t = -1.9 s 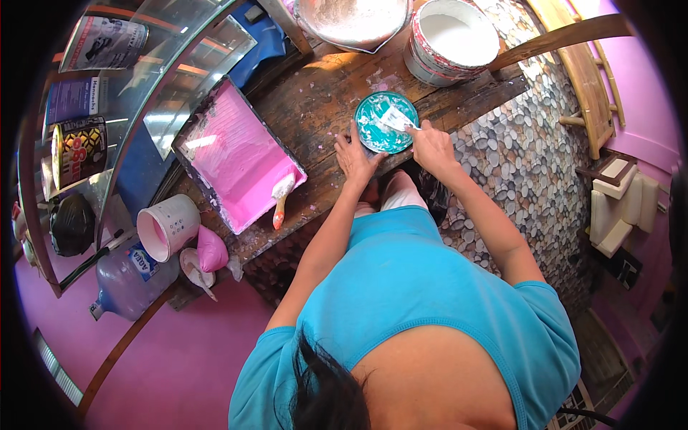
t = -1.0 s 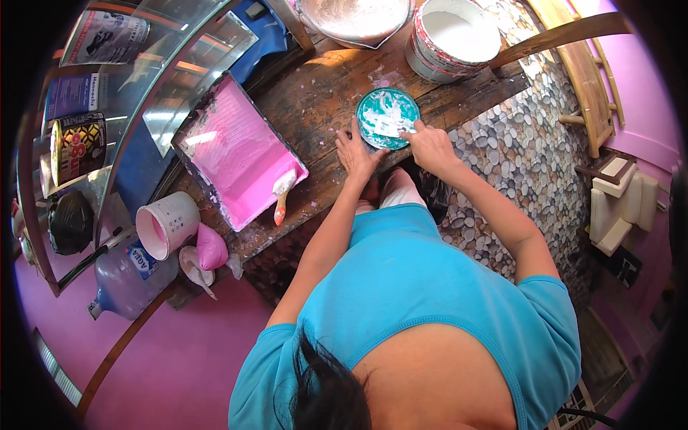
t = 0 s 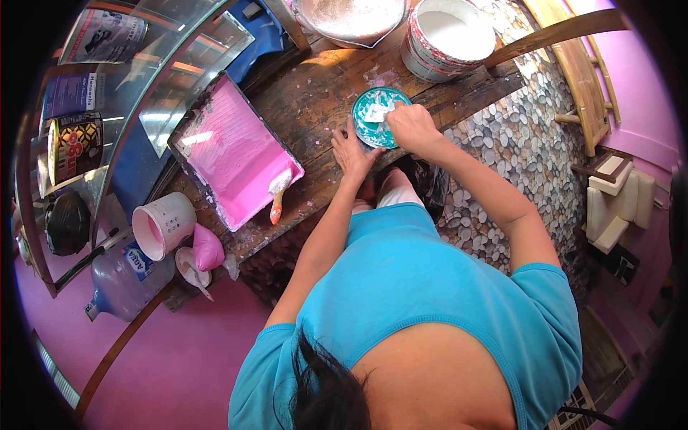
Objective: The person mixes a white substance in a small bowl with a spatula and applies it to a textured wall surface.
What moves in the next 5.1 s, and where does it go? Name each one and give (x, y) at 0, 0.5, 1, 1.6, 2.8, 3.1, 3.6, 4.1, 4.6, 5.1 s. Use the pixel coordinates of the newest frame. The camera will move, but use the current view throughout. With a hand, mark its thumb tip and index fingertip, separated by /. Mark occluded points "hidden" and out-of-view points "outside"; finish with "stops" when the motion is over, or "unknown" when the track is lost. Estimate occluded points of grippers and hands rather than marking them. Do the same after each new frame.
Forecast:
metal putty knife: (382, 115) (379, 112) (377, 117) (414, 136) (401, 122) (398, 124) (398, 124) (399, 123) (406, 133) (400, 123)
right hand: (398, 130)/(399, 125) (392, 126)/(393, 121) (391, 133)/(391, 128) (432, 153)/(423, 141) (419, 143)/(410, 133) (415, 145)/(407, 135) (415, 144)/(405, 131) (418, 142)/(405, 130) (424, 147)/(414, 140) (414, 139)/(407, 129)

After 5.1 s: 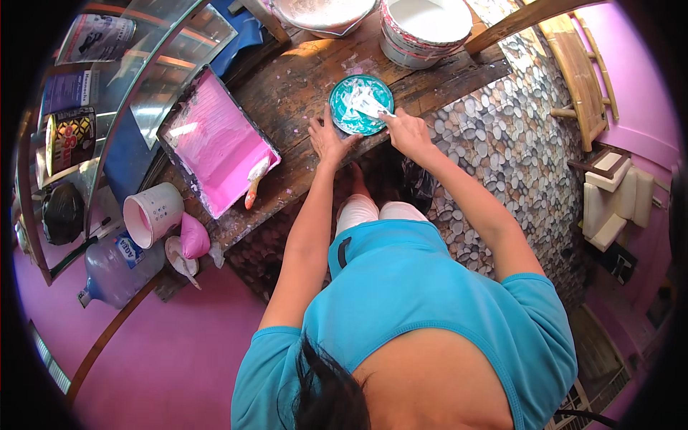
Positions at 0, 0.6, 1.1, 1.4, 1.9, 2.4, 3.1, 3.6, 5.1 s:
metal putty knife: (376, 110) (371, 101) (384, 111) (378, 110) (380, 111) (376, 111) (367, 89) (365, 89) (390, 109)
right hand: (391, 124)/(383, 115) (388, 115)/(379, 108) (404, 127)/(393, 118) (394, 126)/(382, 116) (398, 127)/(388, 118) (392, 125)/(384, 118) (383, 103)/(376, 97) (381, 102)/(382, 102) (405, 121)/(397, 116)

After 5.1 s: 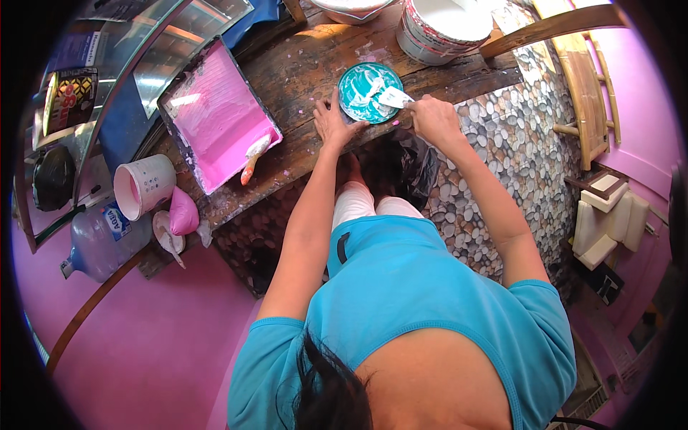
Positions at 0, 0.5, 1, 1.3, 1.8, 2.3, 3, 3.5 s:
metal putty knife: (401, 100) (404, 108) (400, 103) (396, 109) (399, 93) (403, 77) (390, 93) (387, 87)
right hand: (415, 114)/(407, 108) (423, 120)/(419, 116) (417, 115)/(411, 110) (412, 121)/(404, 116) (415, 108)/(407, 101) (424, 81)/(414, 78) (407, 100)/(403, 98) (407, 102)/(401, 85)

